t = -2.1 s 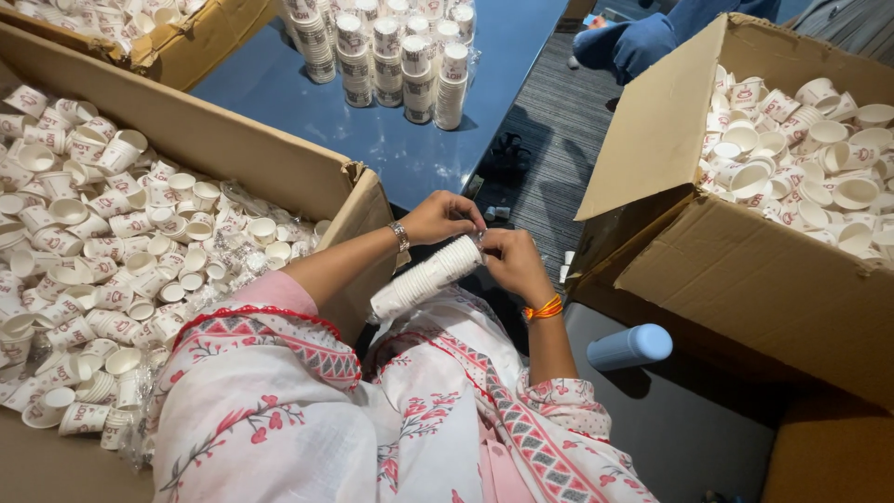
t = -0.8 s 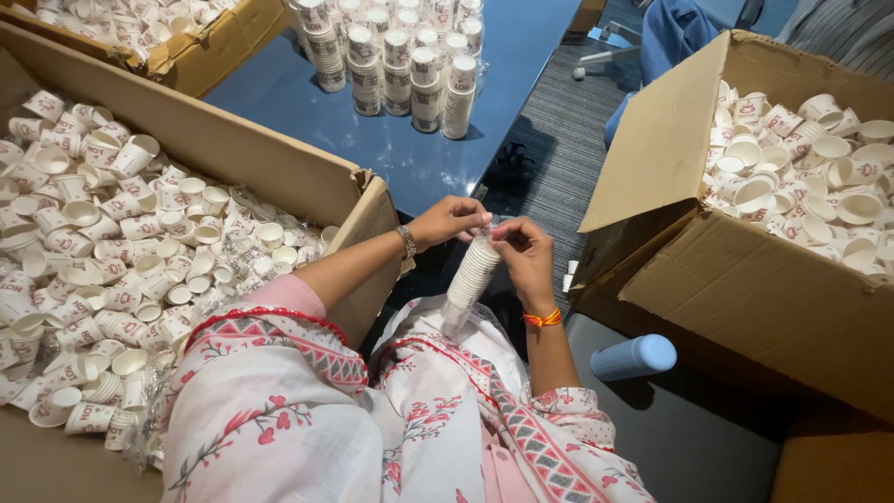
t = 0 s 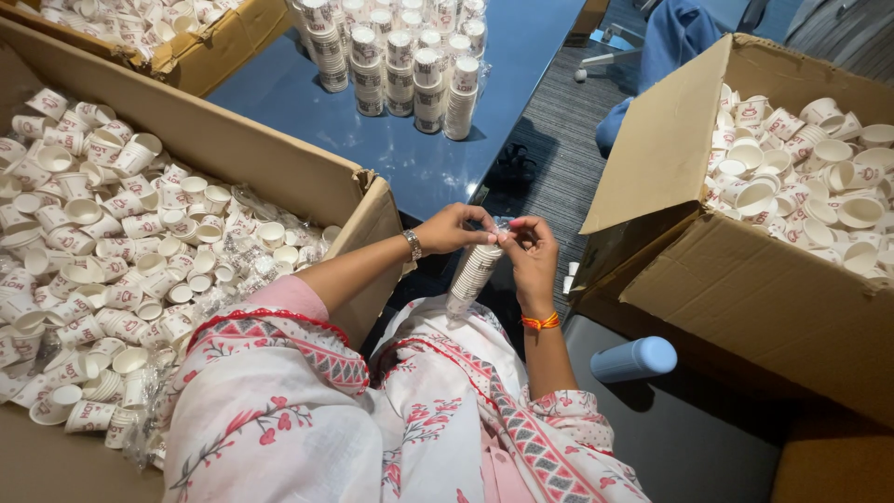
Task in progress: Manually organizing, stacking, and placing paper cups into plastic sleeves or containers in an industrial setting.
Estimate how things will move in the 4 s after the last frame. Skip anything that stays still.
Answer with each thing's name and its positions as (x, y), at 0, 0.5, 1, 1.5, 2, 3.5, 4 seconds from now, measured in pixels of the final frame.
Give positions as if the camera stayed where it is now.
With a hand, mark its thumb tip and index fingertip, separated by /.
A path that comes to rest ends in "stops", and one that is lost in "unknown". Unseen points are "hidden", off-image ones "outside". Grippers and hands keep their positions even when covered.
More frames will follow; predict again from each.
plastic-wrapped stack of paper cups: (476, 268) (475, 240) (486, 252) (483, 251) (478, 248) (459, 131) (457, 114)
left hand: (492, 241)/(491, 237) (471, 193)/(468, 187) (488, 220)/(490, 219) (482, 202)/(491, 200) (477, 200)/(481, 213) (471, 197)/(451, 176) (476, 209)/(454, 183)
right hand: (501, 234)/(511, 225) (457, 273)/(475, 207) (476, 255)/(496, 202) (498, 244)/(491, 207) (475, 260)/(481, 206) (442, 163)/(468, 147) (439, 152)/(479, 128)

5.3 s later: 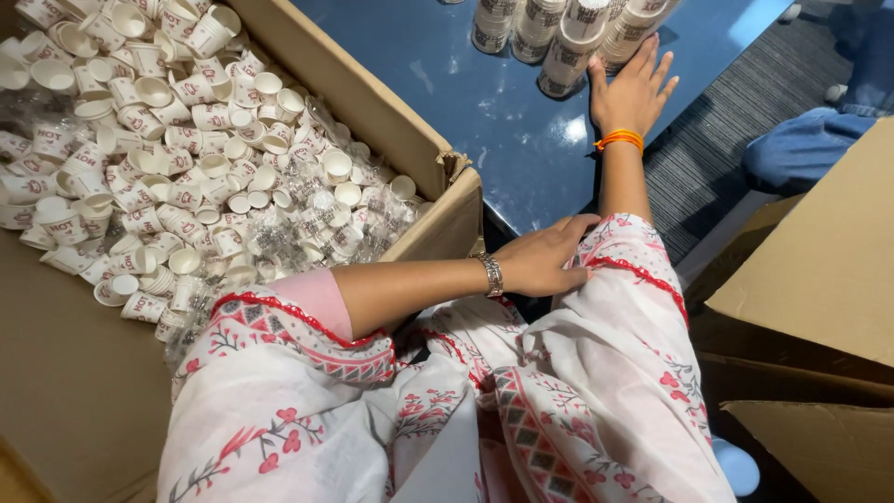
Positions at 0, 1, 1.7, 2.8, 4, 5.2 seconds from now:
unwrapped stack of paper cups: hidden hidden hidden hidden (624, 327) (610, 306)
left hand: (589, 278)/(594, 218) (555, 423)/(589, 393) (519, 258)/(537, 240) (328, 164)/(316, 137) (603, 318)/(610, 314) (587, 319)/(602, 277)
right hand: (590, 57)/(656, 35) (647, 220)/(660, 170) (368, 316)/(374, 283) (364, 206)/(360, 183) (592, 347)/(644, 308) (621, 351)/(617, 323)

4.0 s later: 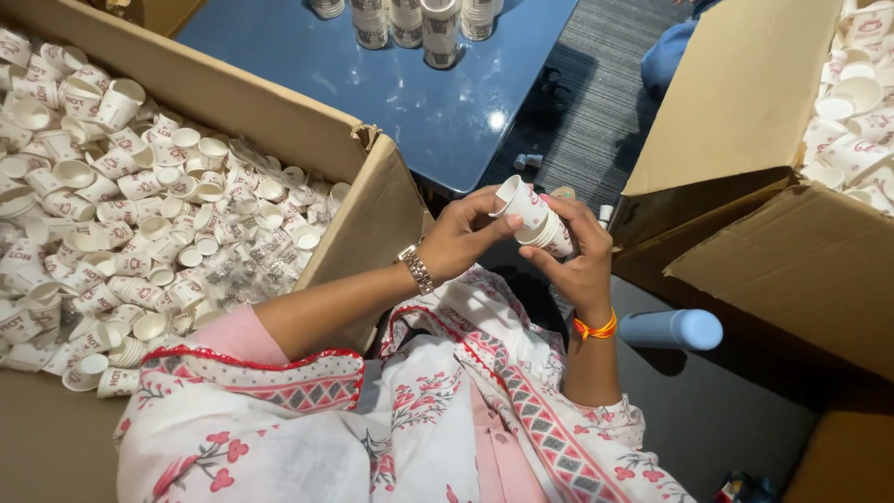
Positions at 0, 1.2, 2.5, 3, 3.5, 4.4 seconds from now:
unwrapped stack of paper cups: (538, 221) (522, 210) (485, 222) (438, 225) (434, 225) (508, 196)
left hand: (517, 218)/(527, 219) (511, 230)/(513, 194) (225, 109)/(212, 95) (254, 203)/(250, 197) (272, 213)/(263, 202) (436, 162)/(443, 146)
right hand: (519, 248)/(547, 199) (538, 236)/(532, 221) (487, 246)/(499, 202) (444, 246)/(447, 204) (440, 247)/(443, 204) (511, 220)/(519, 180)

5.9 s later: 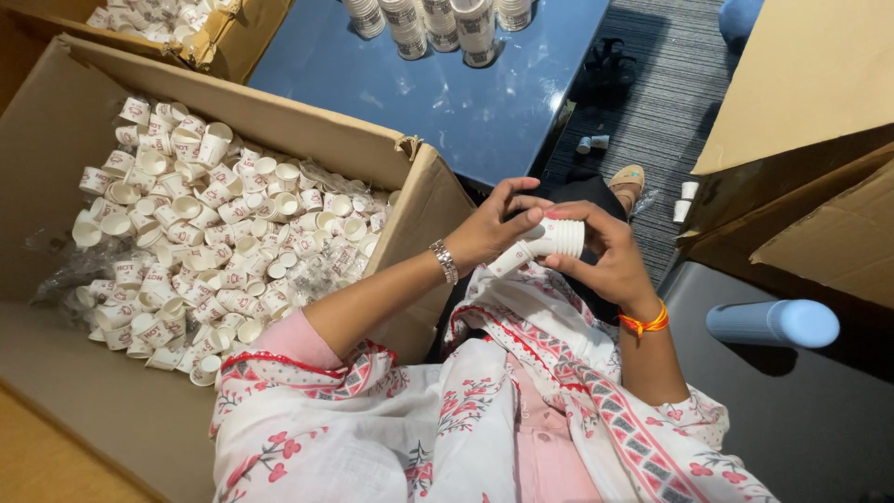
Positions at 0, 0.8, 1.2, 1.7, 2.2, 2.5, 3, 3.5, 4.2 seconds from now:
unwrapped stack of paper cups: (556, 238) (530, 240) (536, 243) (502, 221) (487, 233) (494, 234) (516, 229) (523, 230) (540, 218)
short stack of paper cups: hidden hidden hidden hidden hidden hidden (330, 213) (447, 164) (492, 184)
left hand: (538, 209)/(536, 182) (498, 175)/(520, 172) (441, 146)/(460, 134) (310, 233)/(297, 222) (348, 259)/(333, 228) (353, 268)/(344, 244) (342, 224)/(333, 198) (459, 194)/(478, 161) (510, 230)/(459, 148)
right hand: (550, 258)/(553, 216) (523, 271)/(525, 217) (541, 269)/(544, 217) (521, 240)/(523, 196) (505, 252)/(505, 210) (506, 254)/(505, 214) (523, 250)/(525, 208) (530, 256)/(531, 205) (534, 236)/(538, 192)

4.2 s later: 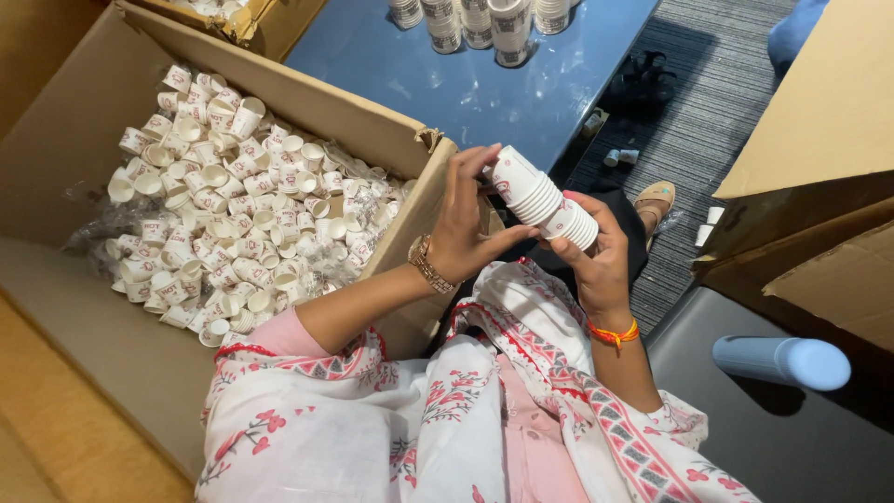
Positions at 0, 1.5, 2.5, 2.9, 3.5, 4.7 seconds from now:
unwrapped stack of paper cups: (566, 222) (498, 221) (545, 114) (539, 119) (522, 102) (522, 102)
bunch of nested paper cups: hidden hidden hidden (320, 208) (506, 179) (546, 211)
left hand: (534, 231)/(492, 145) (393, 270)/(388, 225) (381, 275)/(374, 249) (326, 200)/(312, 183) (497, 147)/(543, 132) (553, 200)/(564, 228)
right hand: (557, 240)/(566, 196) (514, 243)/(516, 204) (538, 136)/(571, 97) (525, 146)/(554, 109) (513, 262)/(539, 179) (539, 211)/(578, 149)

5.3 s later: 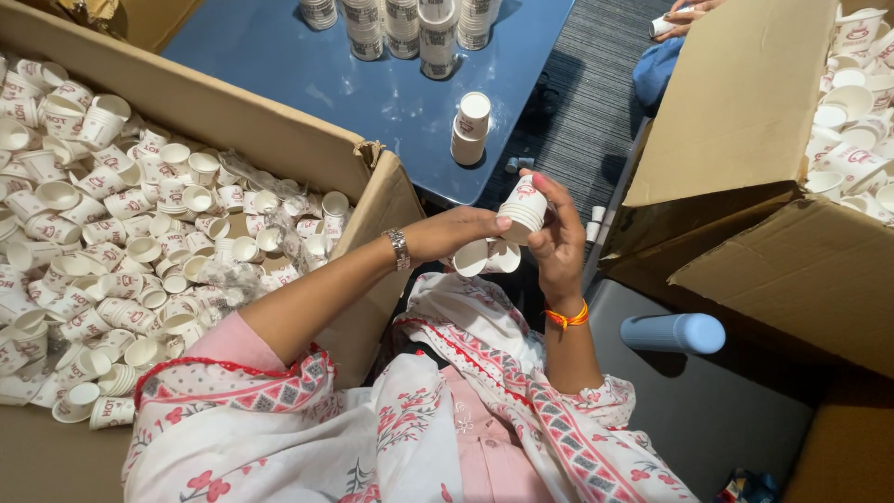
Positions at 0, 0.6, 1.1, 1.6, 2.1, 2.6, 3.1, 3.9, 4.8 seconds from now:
bunch of nested paper cups: (506, 231) (508, 230) (488, 247) (484, 269) (483, 216) (482, 210) (464, 213) (461, 197) (485, 240)
left hand: (507, 220)/(504, 249) (508, 220)/(517, 245) (504, 194)/(509, 238) (512, 242)/(505, 264) (488, 179)/(502, 185) (477, 183)/(490, 163) (473, 177)/(471, 159) (478, 178)/(469, 170) (489, 260)/(504, 229)
right hand: (533, 240)/(532, 180) (525, 240)/(568, 177) (524, 235)/(593, 168) (452, 121)/(469, 71) (517, 224)/(509, 174) (478, 227)/(493, 185) (454, 114)/(479, 91) (449, 205)/(475, 154) (497, 246)/(484, 209)

